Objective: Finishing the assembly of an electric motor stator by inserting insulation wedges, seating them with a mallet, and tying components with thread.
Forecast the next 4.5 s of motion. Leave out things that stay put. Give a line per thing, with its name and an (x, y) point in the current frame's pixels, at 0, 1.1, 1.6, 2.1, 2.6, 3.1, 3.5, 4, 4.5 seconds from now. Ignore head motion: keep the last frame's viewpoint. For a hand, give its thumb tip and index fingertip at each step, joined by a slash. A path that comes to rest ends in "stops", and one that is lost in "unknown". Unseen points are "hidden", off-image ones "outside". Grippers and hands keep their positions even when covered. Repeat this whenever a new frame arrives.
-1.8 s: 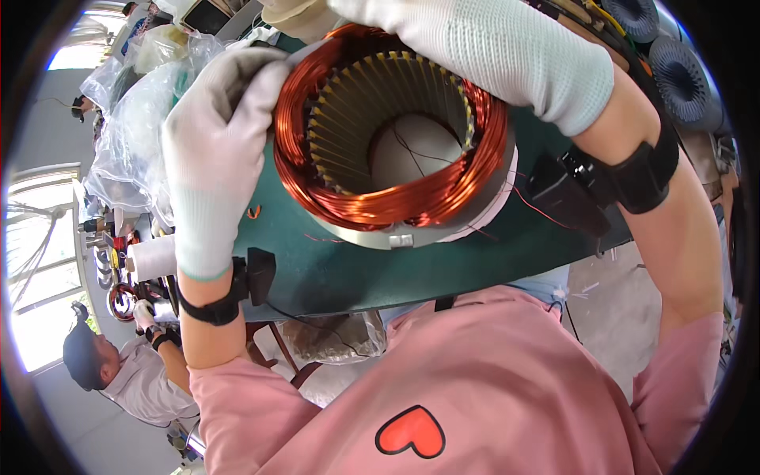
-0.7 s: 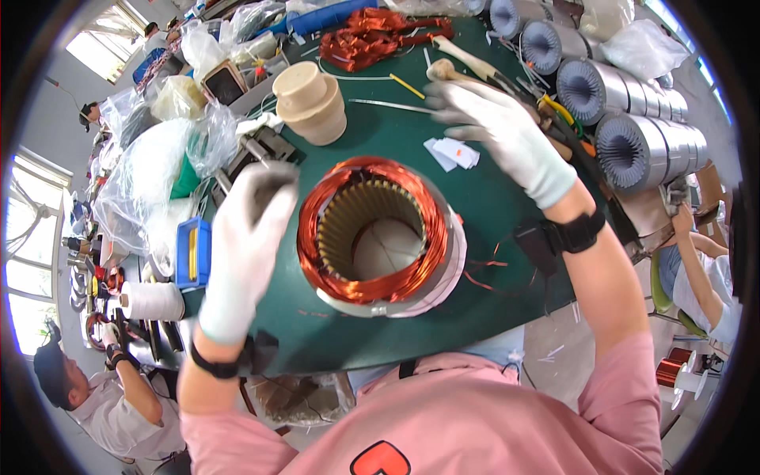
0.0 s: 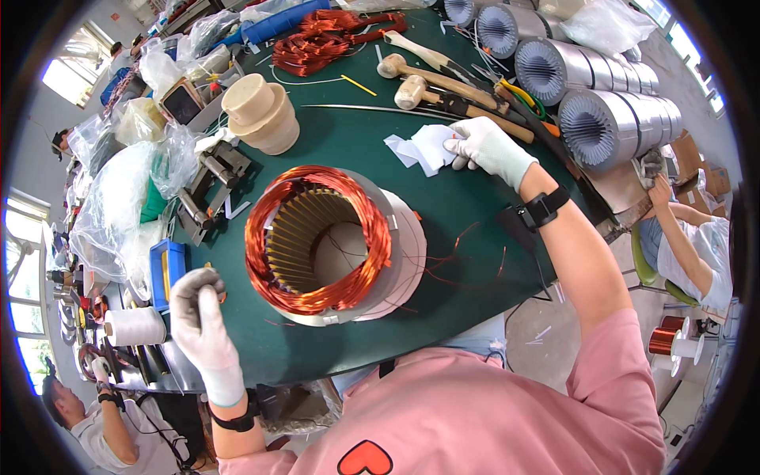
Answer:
white insulation paper piece: (437, 142) (417, 185) (375, 146) (383, 156) (391, 166) (398, 176) (376, 151) (357, 142) hidden
left hand: (204, 288)/(205, 273) (347, 307)/(338, 273) (261, 158)/(267, 145) (278, 156)/(286, 151) (147, 133)/(150, 133) (178, 154)/(171, 129) (318, 154)/(334, 155) (314, 148)/(326, 140) (332, 154)/(333, 161)
right hand: (446, 147)/(448, 150) (436, 180)/(435, 176) (370, 162)/(372, 158) (440, 153)/(445, 164) (506, 189)/(490, 176) (494, 186)/(469, 152) (370, 160)/(378, 158) (322, 147)/(346, 142) (333, 159)/(345, 160)

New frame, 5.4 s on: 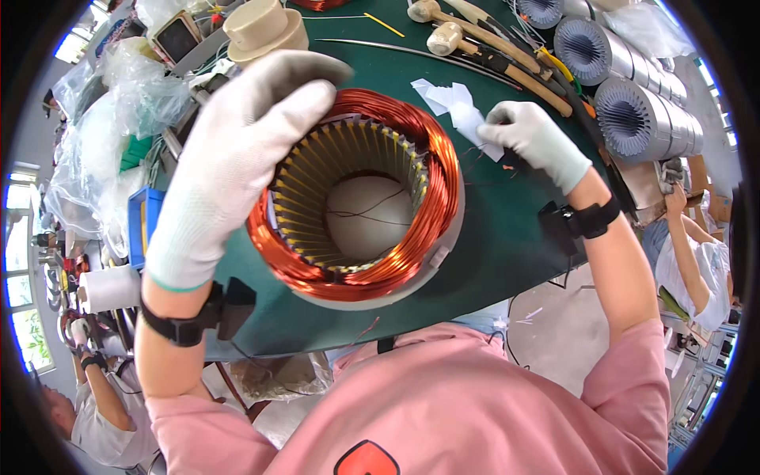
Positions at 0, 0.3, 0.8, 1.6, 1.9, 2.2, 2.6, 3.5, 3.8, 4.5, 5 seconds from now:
stator with copper windings: (356, 196) (368, 196) (368, 196) (363, 195) (375, 189) (369, 190) (369, 197) (364, 201) (367, 202) (351, 198) (356, 199)
white insulation paper piece: (481, 133) (507, 48) (371, 58) (302, 90) (302, 94) (307, 84) hidden hidden hidden hidden hidden
white insulation paper piece: (487, 141) (524, 81) outside (477, 125) (467, 111) (452, 98) (402, 110) (504, 141) (472, 142) (440, 75) (415, 71)
left hand: (326, 83)/(332, 87) (324, 87)/(329, 85) (335, 53)/(341, 19) (287, 103)/(291, 89) (279, 108)/(284, 98) (280, 91)/(280, 87) (329, 78)/(331, 73) (417, 68)/(371, 71) (370, 70)/(405, 76) (343, 74)/(378, 78) (357, 59)/(388, 76)
right hand: (484, 130)/(491, 128) (526, 62)/(521, 62) outside (452, 157)/(476, 93) (493, 78)/(455, 80) (488, 70)/(452, 72) (381, 54)/(383, 65) (513, 134)/(512, 141) (496, 135)/(495, 132) (468, 78)/(471, 80) (450, 75)/(449, 76)

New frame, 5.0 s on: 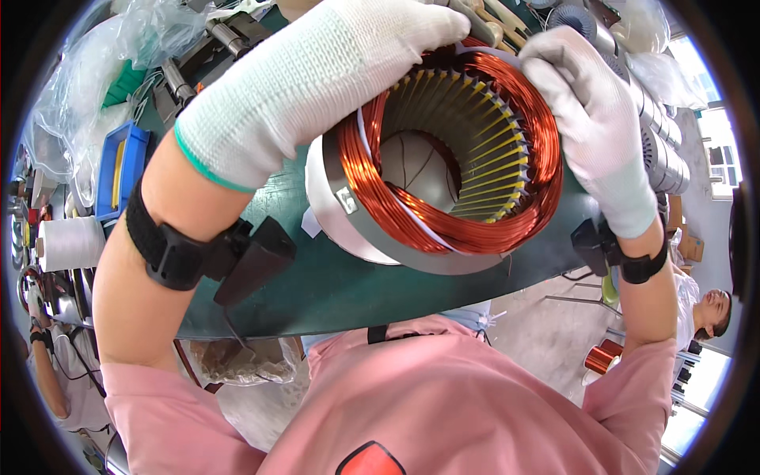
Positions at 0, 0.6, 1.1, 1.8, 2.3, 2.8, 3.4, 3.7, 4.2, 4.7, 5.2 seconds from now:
stator with copper windings: (443, 157) (445, 163) (449, 158) (440, 162) (436, 158) (456, 142) (434, 127) (434, 127) (434, 127) (431, 124) (423, 129)
pile of white insulation papers: hidden hidden hidden hidden (570, 146) (567, 190) stops
white insulation paper piece: (496, 53) (518, 65) hidden hidden hidden hidden hidden hidden hidden hidden hidden
white insulation paper piece: hidden hidden hidden hidden hidden (545, 125) (568, 75) outside outside (474, 1) (455, 2)
white insulation paper piece: hidden hidden hidden hidden hidden (550, 130) (587, 94) (572, 109) (551, 84) (526, 60) (511, 51)
left hand: (478, 20)/(483, 48) (538, 44)/(482, 55) (497, 69)/(476, 52) (451, 57)/(432, 53) (446, 38)/(424, 44) (470, 22)/(439, 12) (545, 41)/(527, 9) outside outside outside outside/(410, 1)
right hand: (531, 69)/(526, 69) (528, 57)/(525, 63) (522, 74)/(516, 68) (359, 59)/(370, 40) (525, 145)/(520, 125) (547, 133)/(545, 127) (601, 76)/(562, 67) (593, 111)/(564, 101) (531, 93)/(527, 89) (529, 68)/(525, 67) (531, 63)/(523, 64)

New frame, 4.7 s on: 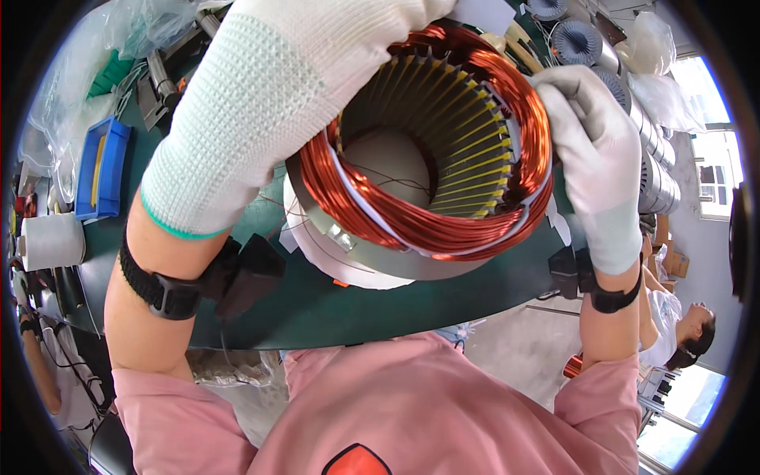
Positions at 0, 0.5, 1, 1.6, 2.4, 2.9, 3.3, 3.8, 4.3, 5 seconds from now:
stator with copper windings: (422, 152) (413, 154) (404, 160) (422, 155) (414, 164) (414, 155) (415, 148) (413, 144) (409, 150) (412, 161)
white insulation paper piece: (484, 13) (462, 12) (461, 15) hidden hidden hidden (321, 59) (293, 63) (338, 33) hidden
white insulation paper piece: (531, 81) (516, 70) (477, 33) (473, 39) hidden hidden hidden hidden hidden hidden
left hand: outside outside/(411, 6) outside outside (442, 53)/(445, 16) (480, 10)/(461, 30) (309, 32)/(318, 21) (281, 43)/(293, 39) (311, 30)/(302, 24) outside
right hand: (534, 90)/(528, 88) (536, 85)/(527, 84) (519, 45)/(512, 53) (510, 40)/(495, 24) (483, 17)/(457, 33) (541, 45)/(504, 60) (453, 55)/(425, 35) (439, 53)/(425, 27) (452, 72)/(441, 34) (442, 14)/(425, 51)

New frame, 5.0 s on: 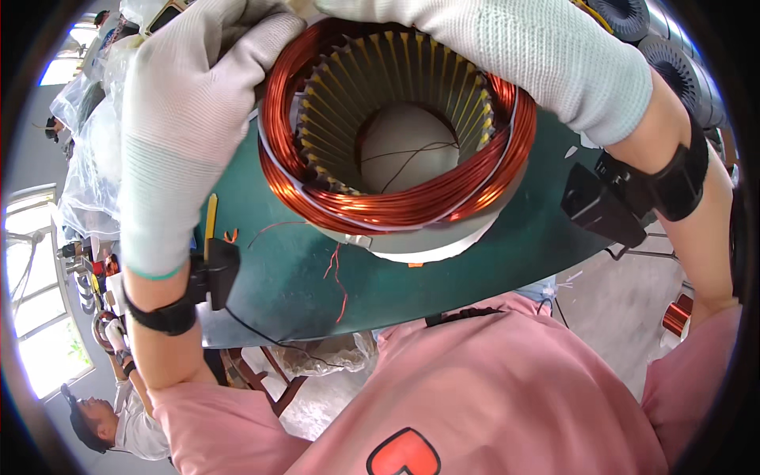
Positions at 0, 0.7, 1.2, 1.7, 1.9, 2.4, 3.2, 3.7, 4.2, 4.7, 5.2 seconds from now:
pile of white insulation papers: hidden hidden (556, 97) (388, 4) (378, 4) (385, 3) (396, 1) stops
beige stepped plastic cylinder: (277, 2) (277, 2) (277, 2) (277, 2) (277, 2) outside outside stops
metal roller fixture: (210, 106) (210, 106) (210, 106) (210, 106) (210, 106) (198, 103) (199, 130) (201, 148) stops
white cord piece: hidden hidden hidden hidden hidden hidden hidden outside (562, 185) (628, 234) (448, 387)
left hand: (278, 14)/(262, 13) (255, 48)/(256, 44) (239, 205)/(242, 188) (238, 107)/(242, 94) (217, 41)/(213, 33) (253, 63)/(237, 50) (248, 16)/(235, 29) unknown
right hand: outside/(375, 20) outside (556, 160)/(567, 99) (402, 39)/(390, 5) (405, 43)/outside (290, 12)/outside outside unknown

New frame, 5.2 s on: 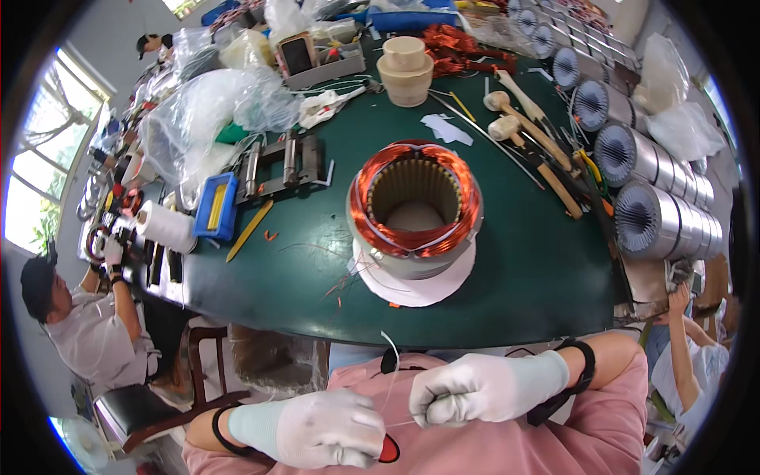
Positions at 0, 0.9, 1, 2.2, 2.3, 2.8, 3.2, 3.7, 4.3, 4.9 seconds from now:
metal lacing needle: (401, 424) (546, 280) (542, 283) (555, 271) (555, 272) (501, 285) (494, 305) (487, 311) (485, 315) hidden
white cord piece: (392, 362) hidden hidden (325, 340) (295, 335) hidden hidden hidden hidden hidden
small dark metal tool: (374, 85) (374, 85) (374, 85) (374, 85) (374, 85) (374, 85) (374, 85) (374, 85) (370, 71) (388, 309)
left hand: (368, 465)/(373, 454) (465, 330)/(489, 305) (481, 327)/(498, 304) (150, 303)/(153, 303) (142, 304)/(146, 302) (317, 221)/(322, 195) (299, 238)/(304, 213) (248, 264)/(239, 240) (362, 79)/(365, 70) (379, 323)/(388, 284)
right hand: (422, 416)/(418, 419) (557, 273)/(540, 276) (548, 280)/(531, 281) (546, 285)/(530, 287) (550, 289)/(536, 291) (502, 295)/(497, 302) (495, 314)/(492, 312) (489, 319)/(486, 318) (486, 320)/(485, 315) (434, 365)/(427, 361)

